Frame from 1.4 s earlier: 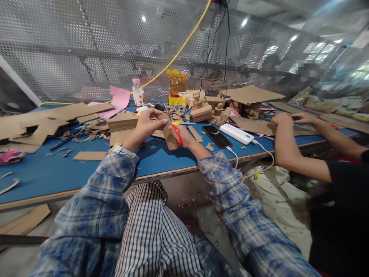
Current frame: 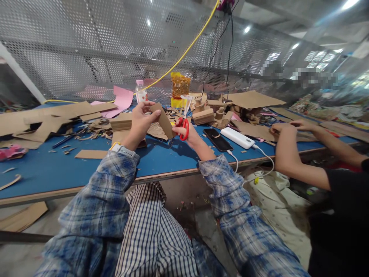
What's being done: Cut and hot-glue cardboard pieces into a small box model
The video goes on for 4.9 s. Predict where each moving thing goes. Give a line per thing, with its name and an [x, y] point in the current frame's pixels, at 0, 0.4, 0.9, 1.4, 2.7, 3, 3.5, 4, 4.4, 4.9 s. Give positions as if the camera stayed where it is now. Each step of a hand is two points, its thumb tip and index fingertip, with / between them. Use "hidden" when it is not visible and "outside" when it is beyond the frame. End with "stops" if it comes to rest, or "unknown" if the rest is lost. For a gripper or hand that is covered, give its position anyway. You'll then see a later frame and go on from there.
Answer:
red-handled scissors: [184, 123] [181, 126] [177, 130] [177, 131] [177, 133] [177, 134] [177, 132] [177, 132] [189, 121] [195, 117]
rectangular cardboard strip: [163, 121] [164, 118] [167, 120] [168, 123] [167, 124] [167, 124] [168, 125] [168, 125] [168, 129] [167, 116]
left hand: [162, 113]/[155, 106] [172, 121]/[167, 117] [174, 122]/[170, 121] [175, 123]/[170, 123] [174, 123]/[168, 125] [174, 124]/[169, 125] [175, 125]/[169, 125] [176, 126]/[171, 125] [174, 128]/[174, 123] [167, 117]/[160, 106]
right hand: [170, 128]/[177, 125] [169, 123]/[174, 128] [169, 125]/[172, 135] [169, 126]/[170, 138] [171, 126]/[170, 140] [170, 126]/[171, 140] [170, 125]/[169, 137] [168, 125]/[174, 136] [177, 117]/[181, 121] [183, 119]/[186, 117]

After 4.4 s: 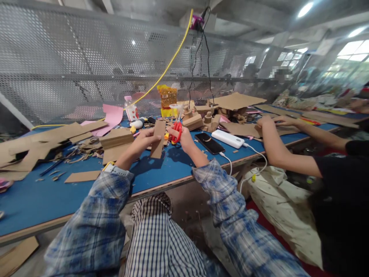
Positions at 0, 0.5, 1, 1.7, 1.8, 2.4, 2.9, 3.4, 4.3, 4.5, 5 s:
red-handled scissors: [178, 129] [183, 125] [171, 131] [171, 131] [172, 137] [168, 142] stops
rectangular cardboard strip: [158, 139] [155, 127] [158, 125] [155, 125] [152, 124] [153, 127] [154, 130] stops
left hand: [163, 138]/[164, 133] [155, 128]/[148, 118] [158, 129]/[157, 129] [161, 131]/[158, 131] [157, 128]/[155, 127] [160, 130]/[154, 131] [162, 133]/[153, 137] [161, 135]/[152, 137] [163, 135]/[156, 136] [163, 135]/[155, 136] [160, 133]/[151, 136]
right hand: [165, 127]/[170, 130] [172, 128]/[175, 126] [159, 138]/[165, 136] [162, 131]/[167, 134] [161, 131]/[165, 137] [161, 138]/[165, 148] [158, 141]/[167, 151] [157, 142]/[167, 150] [161, 138]/[167, 151] [160, 139]/[167, 150] [158, 141]/[166, 150]

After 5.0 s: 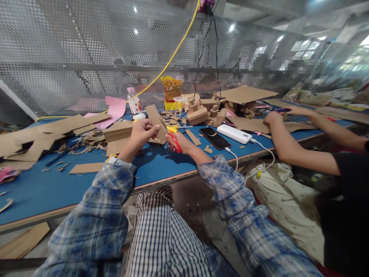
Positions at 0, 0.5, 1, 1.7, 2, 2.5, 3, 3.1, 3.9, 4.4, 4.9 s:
rectangular cardboard strip: [157, 124] [158, 124] [158, 124] [157, 124] [157, 124] [151, 115] [144, 112] stops
left hand: [164, 127]/[155, 130] [166, 127]/[156, 130] [165, 127]/[156, 130] [165, 126]/[154, 130] [165, 125]/[155, 129] [157, 119]/[153, 120] [149, 114]/[145, 116] [148, 114]/[144, 116] [151, 115]/[147, 117] [149, 117]/[145, 121] [149, 118]/[144, 121]

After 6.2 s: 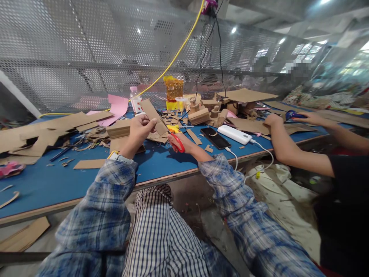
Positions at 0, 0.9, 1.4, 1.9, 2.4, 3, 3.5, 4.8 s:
red-handled scissors: [174, 139] [174, 139] [173, 139] [173, 139] [174, 136] [179, 131] [176, 136] [176, 140]
rectangular cardboard strip: [155, 118] [155, 119] [157, 119] [156, 119] [155, 117] [163, 121] [163, 124] [161, 125]
left hand: [159, 120]/[154, 122] [161, 121]/[155, 124] [162, 122]/[156, 124] [163, 123]/[156, 125] [162, 120]/[156, 121] [168, 124]/[161, 126] [171, 127]/[161, 129] [168, 128]/[160, 130]
right hand: [163, 134]/[174, 147] [164, 134]/[174, 149] [163, 135]/[173, 146] [163, 135]/[173, 148] [164, 129]/[171, 142] [167, 126]/[172, 133] [167, 129]/[172, 143] [164, 133]/[173, 144]

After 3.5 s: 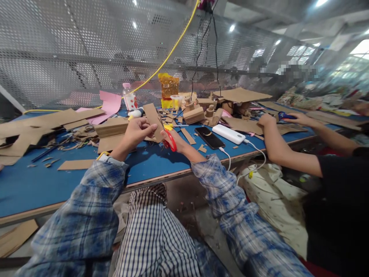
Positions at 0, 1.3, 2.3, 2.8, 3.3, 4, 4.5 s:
red-handled scissors: [167, 137] [167, 141] [181, 134] [187, 135] stops
rectangular cardboard strip: [154, 123] [153, 124] [106, 168] [108, 169] [121, 163] [149, 166] [148, 166]
small cardboard box model: [112, 133] [112, 133] [112, 133] [115, 137] [125, 144] [145, 151] [145, 151]
left hand: [162, 127]/[153, 129] [160, 127]/[151, 130] [106, 158]/[116, 149] [113, 162]/[116, 153] [94, 171]/[124, 165] [134, 174]/[147, 167] [135, 174]/[147, 167]
right hand: [158, 129]/[164, 143] [156, 133]/[165, 145] [182, 137]/[187, 136] [127, 133]/[123, 117] [132, 136]/[130, 129] [147, 147]/[142, 140] [146, 147]/[142, 141]

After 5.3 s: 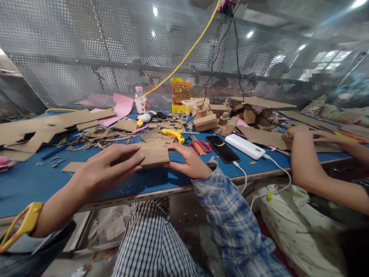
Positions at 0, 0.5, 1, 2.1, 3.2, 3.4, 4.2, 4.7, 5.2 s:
rectangular cardboard strip: [147, 156] [154, 152] [138, 135] [129, 140] [151, 158] [152, 157] [147, 155] stops
small cardboard box model: [151, 161] [152, 171] [146, 170] [145, 172] [143, 175] [144, 176] [140, 176] [133, 179] [132, 182]
left hand: [130, 163]/[147, 156] [143, 158]/[153, 151] [134, 145]/[139, 131] [129, 159]/[131, 163] [144, 164]/[158, 159] [144, 164]/[159, 157] [120, 161]/[131, 154] [122, 161]/[127, 156] [118, 165]/[124, 160]
right hand: [163, 165]/[158, 152] [167, 170]/[168, 148] [165, 165]/[165, 165] [171, 166]/[170, 164] [170, 168]/[170, 152] [170, 168]/[168, 154] [172, 165]/[169, 157] stops

